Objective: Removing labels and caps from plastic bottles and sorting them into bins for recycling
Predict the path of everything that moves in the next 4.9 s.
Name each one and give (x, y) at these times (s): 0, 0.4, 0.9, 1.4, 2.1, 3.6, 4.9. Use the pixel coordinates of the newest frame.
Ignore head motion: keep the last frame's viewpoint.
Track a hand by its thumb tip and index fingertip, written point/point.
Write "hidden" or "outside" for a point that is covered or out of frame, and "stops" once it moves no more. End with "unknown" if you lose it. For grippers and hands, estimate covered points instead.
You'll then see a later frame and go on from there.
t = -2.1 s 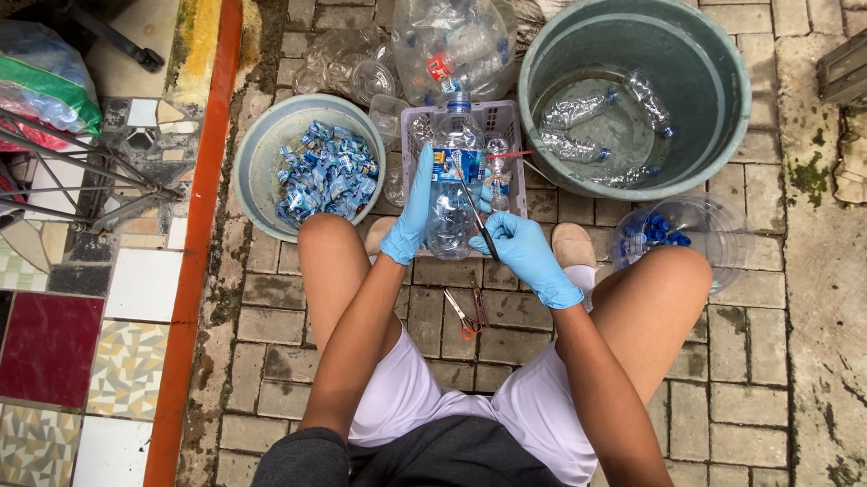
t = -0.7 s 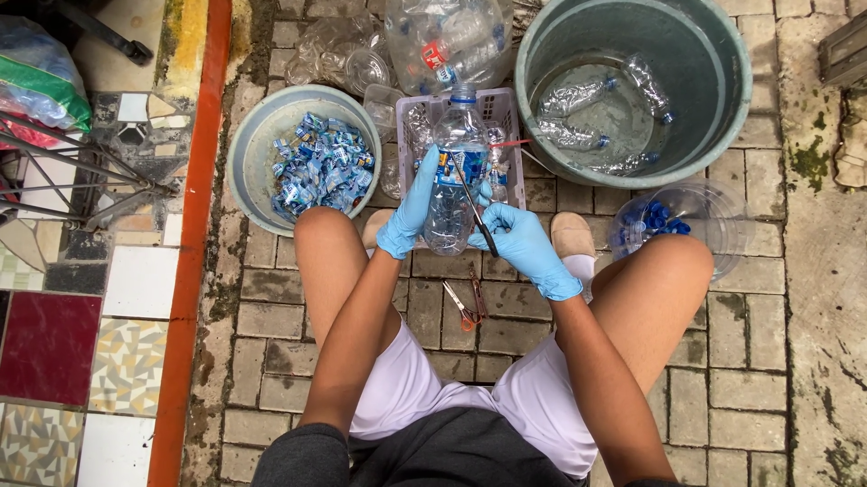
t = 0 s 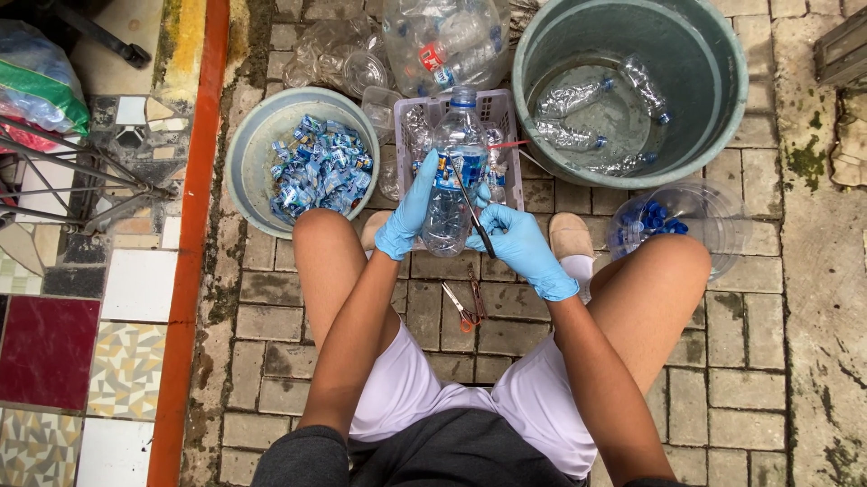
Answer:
clear plastic bottle with blue neck ring: (454, 173) (460, 176) (463, 175) (420, 166) (393, 181) (456, 205) (475, 232)
blue plastic bottle label: (458, 169) (466, 174) (468, 172) (421, 162) (392, 173) (463, 198) (517, 196)
black-handled scissors: (475, 216) (477, 218) (478, 216) (477, 241) (512, 304) (498, 294) (498, 294)
left hand: (459, 174)/(459, 143) (444, 175)/(445, 149) (444, 176)/(446, 152) (392, 148)/(452, 156) (362, 168)/(384, 153) (469, 192)/(466, 182) (462, 263)/(466, 217)
right hand: (455, 235)/(474, 233) (458, 237)/(475, 231) (458, 234)/(476, 234) (468, 260)/(482, 257) (512, 303)/(526, 302) (468, 220)/(467, 233) (534, 189)/(522, 201)

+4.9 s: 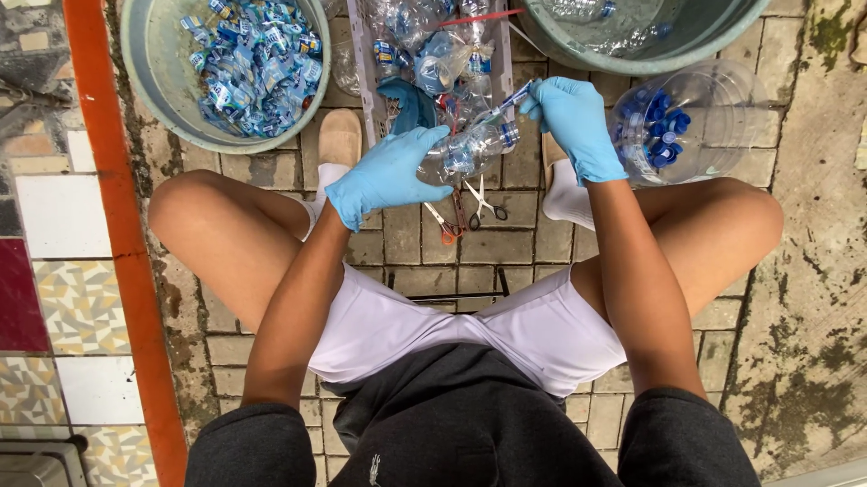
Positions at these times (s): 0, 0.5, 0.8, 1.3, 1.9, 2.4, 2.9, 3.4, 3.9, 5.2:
clear plastic bottle with blue neck ring: (461, 152) (381, 91) (216, 86) (46, 158) (2, 152) (63, 142) (53, 131) (67, 94) outside hidden
blue plastic bottle label: (512, 100) (441, 120) (419, 123) (310, 96) hidden hidden hidden hidden hidden hidden
left hand: (446, 192)/(448, 130) (385, 140)/(358, 105) (246, 90)/(221, 67) (22, 132)/(21, 125) (26, 144)/(8, 137) (82, 145)/(59, 132) (75, 138)/(60, 128) (106, 99)/(88, 88) outside (461, 61)/(470, 71)
right hand: (535, 90)/(519, 107) (470, 120)/(461, 135) (443, 102)/(433, 116) (292, 78)/(294, 97) (157, 44)/(166, 56) (255, 97)/(275, 52) unknown

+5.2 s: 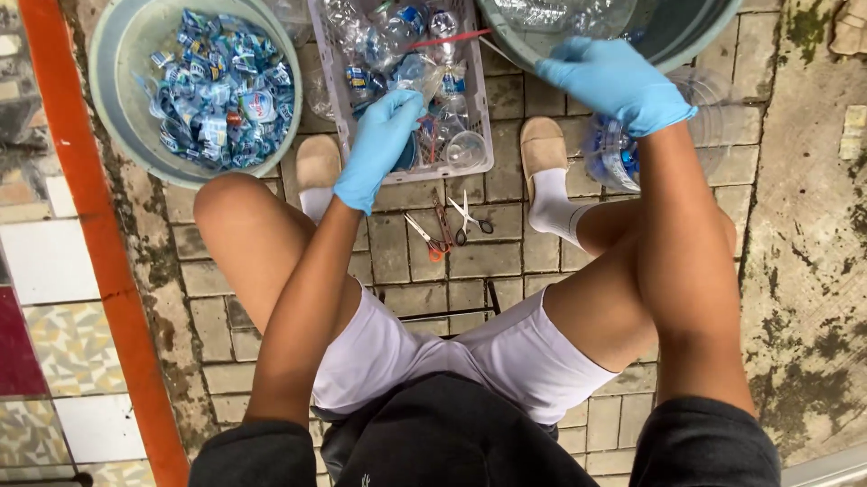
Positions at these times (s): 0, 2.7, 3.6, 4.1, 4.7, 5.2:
black-handled scissors: (467, 219) (467, 219) (467, 219) (467, 219) (468, 223) (471, 240)
large clear Aqua bottle with label: hidden hidden (347, 111) (341, 110) (334, 110) (312, 75)
left hand: (418, 100)/(429, 107) (360, 25)/outside (371, 111)/(362, 94) unknown
right hand: (540, 66)/(554, 59) (523, 86)/(551, 78) (490, 162)/(523, 175) (467, 219)/(483, 224) (466, 229)/(479, 237) (469, 245)/(481, 240)

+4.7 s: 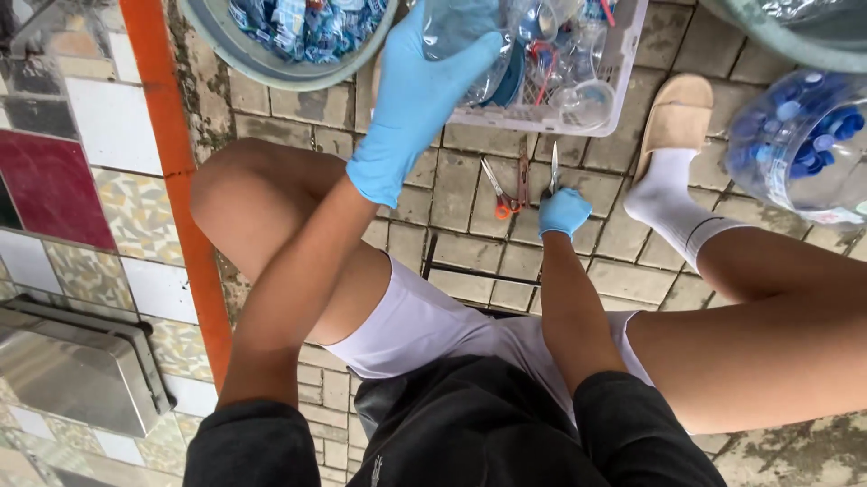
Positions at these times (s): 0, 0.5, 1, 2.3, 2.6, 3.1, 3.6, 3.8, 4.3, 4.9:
black-handled scissors: (554, 180) (556, 209) (653, 211) (685, 131) (686, 129) (678, 144) (675, 127) (674, 125) (677, 122) (703, 128)
large clear Aqua bottle with label: (467, 34) outside outside outside outside outside outside outside outside outside
left hand: (495, 39)/outside (498, 33)/outside (542, 22)/outside (705, 96)/(721, 34) (701, 104)/(718, 41) (703, 110)/(721, 52) (704, 121)/(723, 66) (699, 117)/(723, 63) (701, 119)/(725, 64) (688, 80)/(702, 25)
right hand: (550, 187)/(561, 199) (553, 215)/(567, 211) (666, 230)/(658, 228) (662, 196)/(680, 174) (657, 194)/(679, 170) (652, 204)/(674, 173) (656, 187)/(684, 150) (650, 187)/(681, 147) (650, 185)/(684, 145) (691, 185)/(699, 174)

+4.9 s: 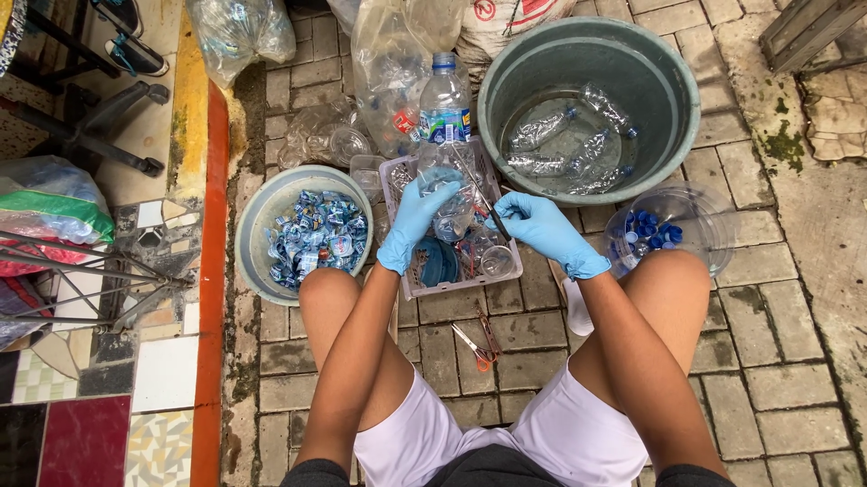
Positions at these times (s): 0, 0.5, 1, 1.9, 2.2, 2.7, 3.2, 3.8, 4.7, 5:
left hand: (463, 187)/(459, 172) (460, 185)/(455, 170) (459, 175)/(422, 137) (452, 170)/(423, 129) (452, 172)/(424, 130) (456, 173)/(429, 130) (450, 173)/(423, 128) (452, 177)/(432, 131) stops

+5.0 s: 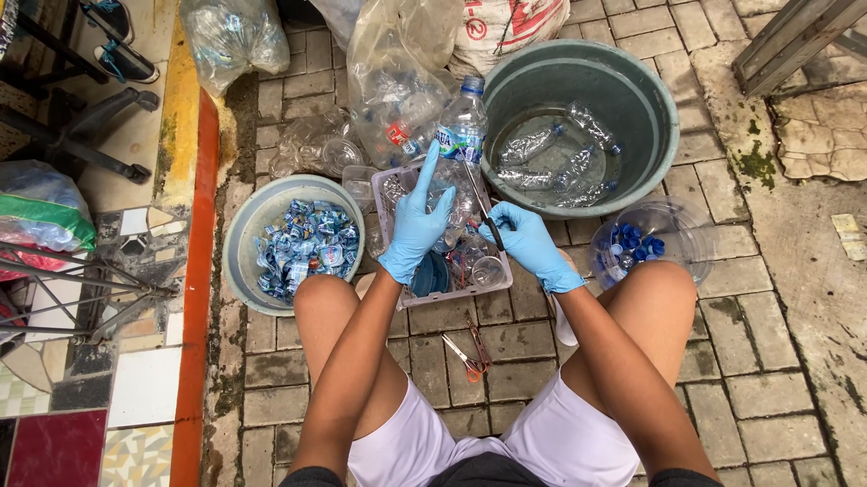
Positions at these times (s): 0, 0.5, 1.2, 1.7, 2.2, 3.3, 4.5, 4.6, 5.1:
large clear Aqua bottle with label: (457, 156) (456, 156) (460, 160) (458, 159) (458, 160) (466, 165) (465, 165) (464, 165) (476, 173)
left hand: (451, 190)/(435, 145) (449, 190)/(433, 144) (451, 194)/(440, 150) (450, 194)/(438, 151) (447, 194)/(438, 153) (454, 200)/(447, 157) (453, 197)/(447, 157) (451, 198)/(446, 159) (460, 200)/(461, 161)

